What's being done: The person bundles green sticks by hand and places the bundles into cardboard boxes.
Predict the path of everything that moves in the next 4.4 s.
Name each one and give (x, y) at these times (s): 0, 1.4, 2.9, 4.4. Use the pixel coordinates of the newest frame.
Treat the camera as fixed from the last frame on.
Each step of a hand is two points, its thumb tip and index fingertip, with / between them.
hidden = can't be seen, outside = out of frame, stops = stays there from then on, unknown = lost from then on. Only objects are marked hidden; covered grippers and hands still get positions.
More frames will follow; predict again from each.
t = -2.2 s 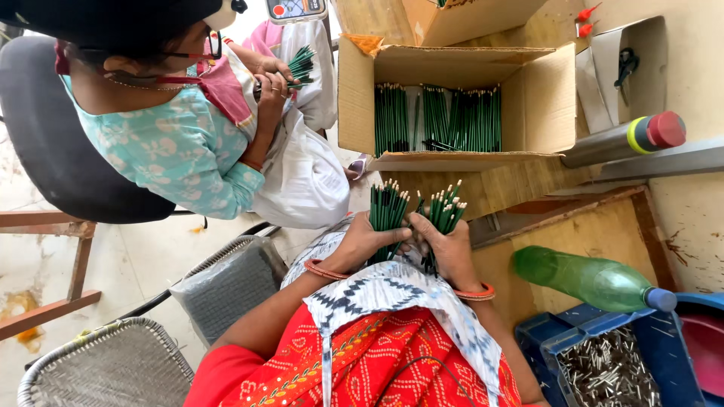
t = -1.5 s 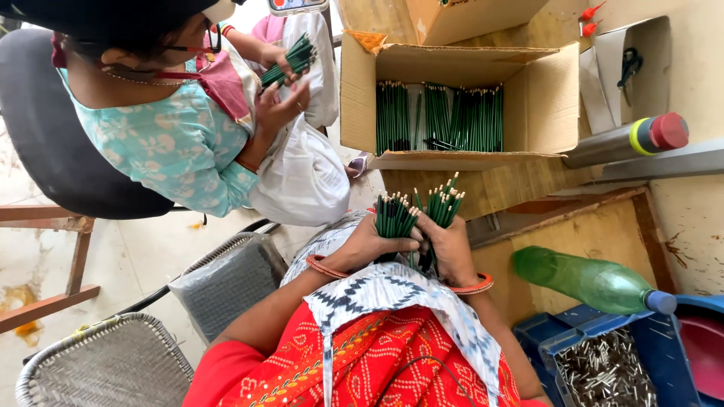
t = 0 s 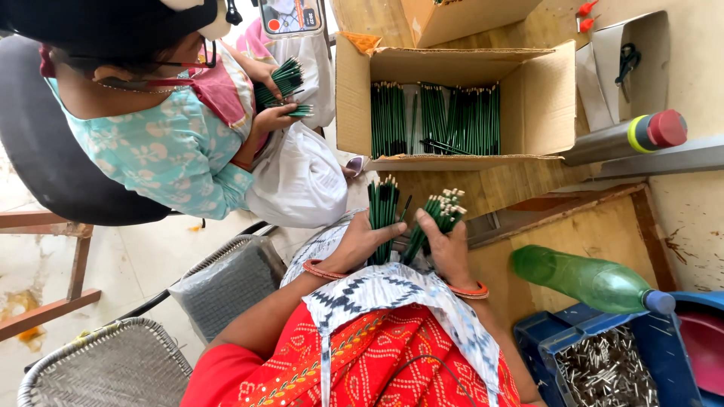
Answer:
bundle of green sticks: (436, 220) (457, 218) (457, 213) (447, 218)
left hand: (402, 228)/(398, 225) (401, 219)/(406, 211) (410, 235)/(419, 222) (411, 234)/(416, 233)
right hand: (422, 215)/(421, 218) (425, 219)/(428, 205) (438, 211)/(439, 210) (420, 218)/(426, 219)

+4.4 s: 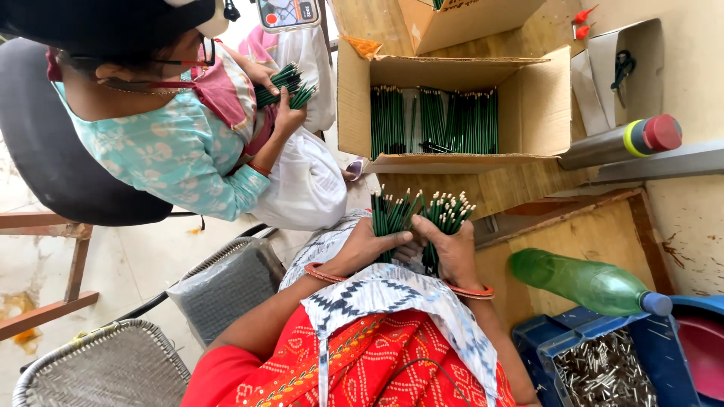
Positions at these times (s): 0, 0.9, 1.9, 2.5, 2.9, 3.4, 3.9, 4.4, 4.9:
bundle of green sticks: (443, 220) (454, 230) (446, 223) (479, 213) (444, 224) (448, 224) (438, 224) (465, 226) (444, 223)
bundle of green sticks: (390, 220) (391, 221) (379, 216) (387, 227) (380, 220) (412, 227) (400, 230) stops
left hand: (408, 236)/(413, 236) (408, 231)/(417, 234) (400, 225)/(401, 221) (411, 245)/(427, 233) (406, 226)/(402, 207) (420, 247)/(428, 245) (413, 245)/(415, 253) (408, 239)/(420, 236) (408, 242)/(416, 230)
right hand: (417, 221)/(423, 222) (426, 226)/(430, 220) (428, 218)/(432, 213) (464, 205)/(460, 204) (431, 215)/(430, 220) (423, 234)/(422, 227) (417, 229)/(420, 216) (443, 224)/(451, 211) (417, 224)/(418, 210)

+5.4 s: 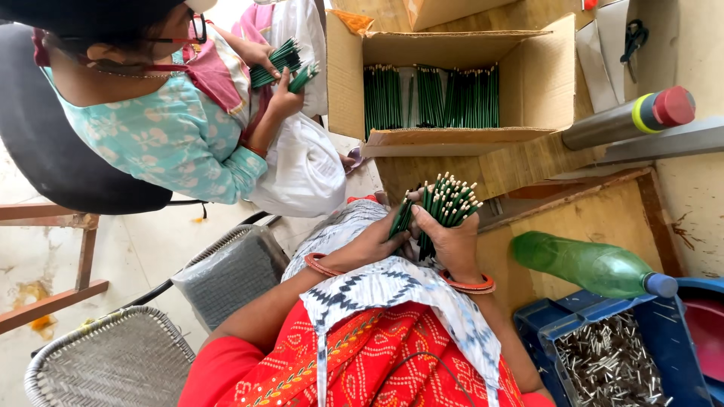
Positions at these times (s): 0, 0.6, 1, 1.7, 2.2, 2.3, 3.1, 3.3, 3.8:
bundle of green sticks: (445, 210) (462, 203) (428, 210) (438, 230) (362, 229) (350, 223) outside outside outside
bundle of green sticks: (403, 217) (398, 212) (398, 219) (386, 207) hidden hidden hidden hidden hidden
left hand: (408, 235)/(416, 213) (406, 232)/(413, 226) (401, 233)/(411, 199) (397, 206)/(405, 208) (364, 168)/(388, 206) (347, 164)/(377, 199) (287, 191)/(322, 193) (291, 212)/(317, 211) (292, 209)/(315, 206)
right hand: (418, 208)/(421, 194) (437, 202)/(445, 187) (405, 213)/(408, 204) (410, 248)/(414, 226) (354, 225)/(343, 211) (348, 217)/(335, 201) outside outside outside

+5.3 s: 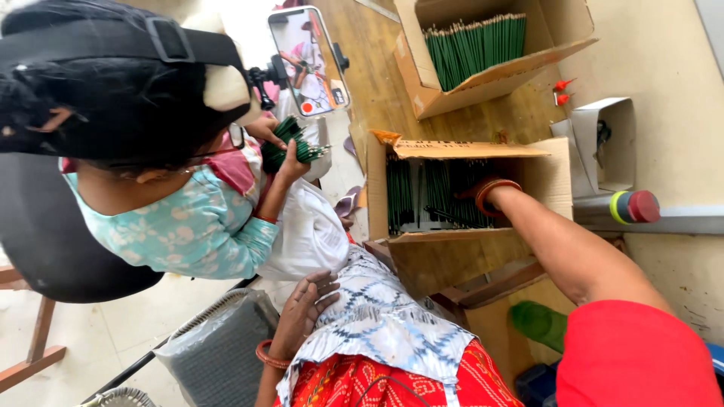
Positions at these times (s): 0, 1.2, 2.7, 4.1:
bundle of green sticks: hidden (493, 192) (410, 333) (404, 331)
left hand: (312, 282)/(328, 273) (300, 284)/(315, 276) (428, 352)/(428, 333) (421, 351)/(425, 331)
right hand: (456, 196)/(473, 191) (494, 176)/(506, 168) (441, 344)/(431, 332) (438, 342)/(432, 327)

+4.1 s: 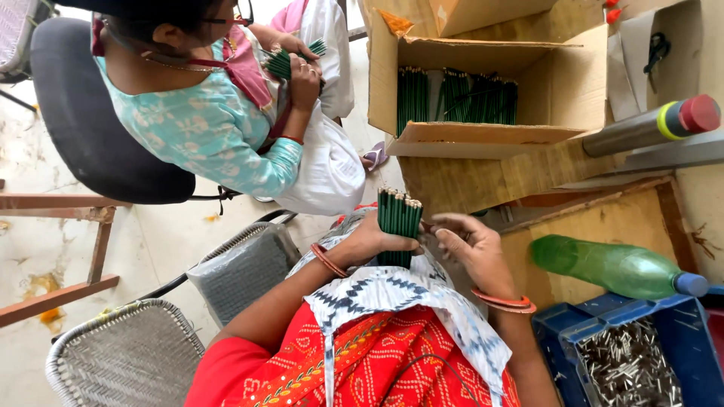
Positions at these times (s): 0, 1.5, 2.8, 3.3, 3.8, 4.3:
bundle of green sticks: (397, 227) (416, 215) (401, 208) (394, 201) (401, 210) (403, 210)
bundle of green sticks: hidden hidden (466, 224) (439, 238) (444, 217) (448, 217)
left hand: (413, 246)/(420, 230) (424, 241)/(426, 228) (417, 226)/(413, 211) (413, 219)/(412, 215) (416, 232)/(416, 218) (419, 234)/(415, 222)
right hand: (433, 239)/(428, 226) (431, 221)/(441, 193) (453, 207)/(444, 189) (429, 236)/(434, 219) (430, 216)/(432, 219) (427, 217)/(426, 207)

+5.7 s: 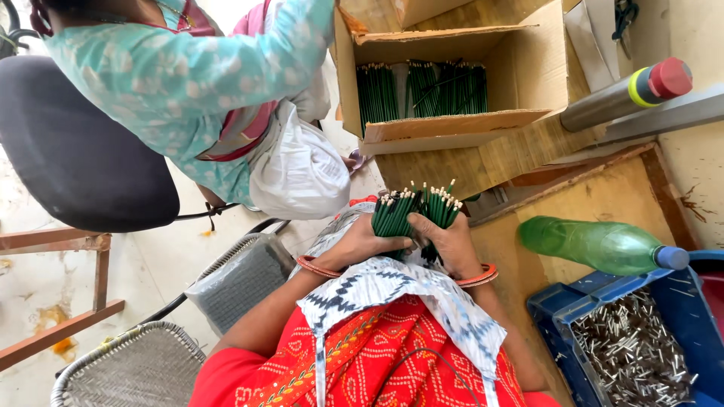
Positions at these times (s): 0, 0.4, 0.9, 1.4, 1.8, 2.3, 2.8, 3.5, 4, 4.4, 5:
bundle of green sticks: (393, 219) (392, 219) (388, 219) (391, 221) (374, 206) (378, 213) (379, 213) (386, 216) (384, 214) (382, 210) (393, 218)
bundle of green sticks: (438, 215) (439, 212) (442, 216) (432, 208) (403, 245) (433, 212) (432, 211) (440, 208) (436, 208) (430, 242) (449, 222)
left hand: (406, 245)/(408, 236) (404, 240)/(407, 229) (402, 239)/(399, 231) (408, 246)/(410, 233) (392, 221)/(395, 215) (399, 236)/(395, 223) (399, 234)/(394, 225) (402, 237)/(407, 225) (404, 234)/(408, 226) (403, 230)/(405, 225) (410, 241)/(413, 233)
right hand: (413, 218)/(418, 222) (415, 213)/(419, 216) (414, 215)/(420, 222) (412, 212)/(413, 217) (382, 253)/(383, 235) (408, 216)/(413, 209) (409, 211)/(413, 209) (414, 207)/(416, 209) (411, 208)/(410, 210) (402, 249)/(403, 235) (427, 219)/(431, 217)

